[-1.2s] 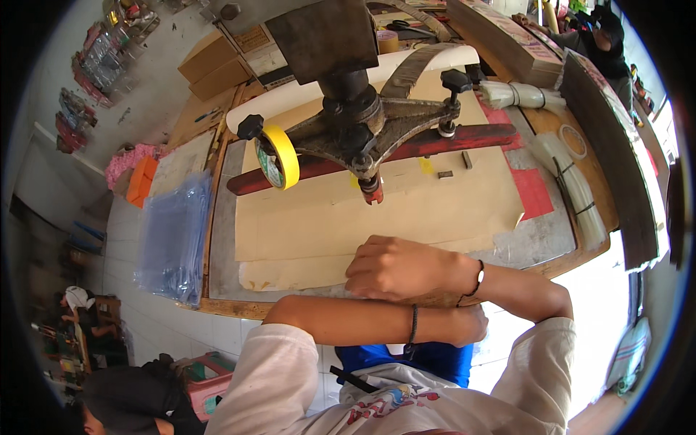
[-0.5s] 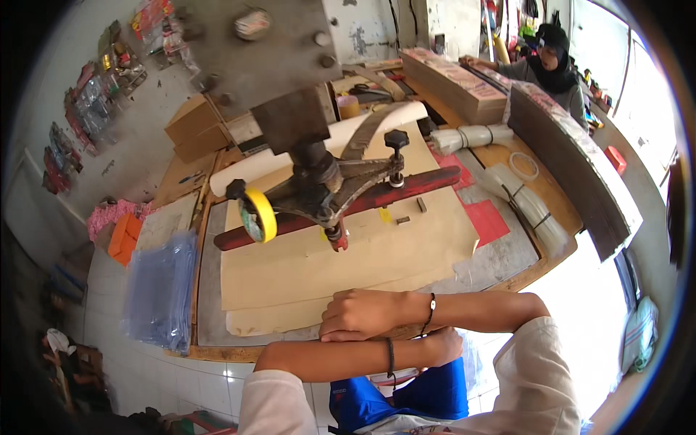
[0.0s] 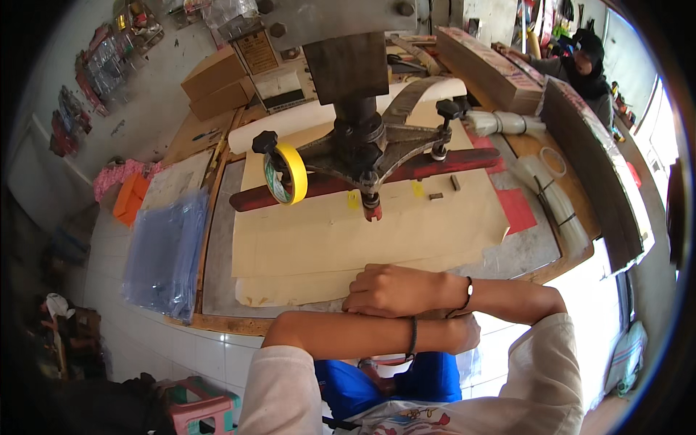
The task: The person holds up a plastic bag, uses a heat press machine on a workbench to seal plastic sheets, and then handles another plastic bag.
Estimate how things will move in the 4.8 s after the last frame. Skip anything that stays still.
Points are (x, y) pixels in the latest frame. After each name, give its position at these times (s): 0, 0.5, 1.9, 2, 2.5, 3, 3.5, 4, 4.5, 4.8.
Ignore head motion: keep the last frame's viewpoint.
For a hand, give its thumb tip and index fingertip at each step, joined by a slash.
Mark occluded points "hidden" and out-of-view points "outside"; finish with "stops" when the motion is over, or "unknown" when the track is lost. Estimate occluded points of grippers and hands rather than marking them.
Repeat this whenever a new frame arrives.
left hand: (454, 341)/(454, 337) (452, 341)/(456, 337) (467, 331)/(462, 329) (455, 333)/(453, 331) (464, 329)/(462, 325) (474, 322)/(471, 317) (223, 276)/(212, 259) (192, 269)/(175, 259) (187, 269)/(173, 260) (189, 265)/(183, 256)
right hand: (360, 313)/(360, 309) (365, 311)/(358, 304) (367, 312)/(363, 305) (364, 311)/(365, 304) (365, 311)/(360, 304) (350, 308)/(347, 301) (441, 287)/(435, 260) (438, 277)/(437, 248) (438, 274)/(439, 248) (454, 275)/(450, 254)

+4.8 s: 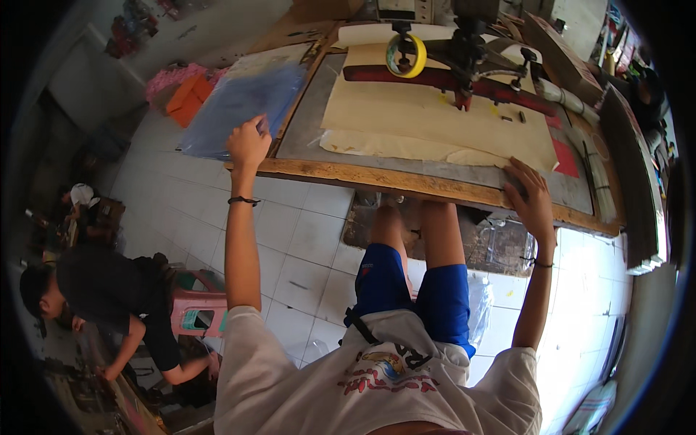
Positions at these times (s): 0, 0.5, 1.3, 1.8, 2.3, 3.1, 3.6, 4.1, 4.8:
clear plastic bag: (246, 107) (238, 112) (309, 137) (318, 141) (331, 146) (344, 142) (343, 144) stops
left hand: (267, 121)/(262, 115) (231, 115)/(235, 113) (329, 217)/(317, 192) (307, 204)/(309, 200) (318, 215)/(299, 198) (308, 204)/(298, 193) (311, 200)/(301, 183) (305, 187)/(318, 197) (296, 190)/(313, 200)
right hand: (510, 186)/(510, 168) (506, 183)/(506, 170) (401, 167)/(391, 146) (403, 177)/(399, 157) (402, 153)/(410, 150) (411, 141)/(418, 143) (417, 165)/(428, 126) (421, 162)/(428, 137) (430, 150)/(434, 147)

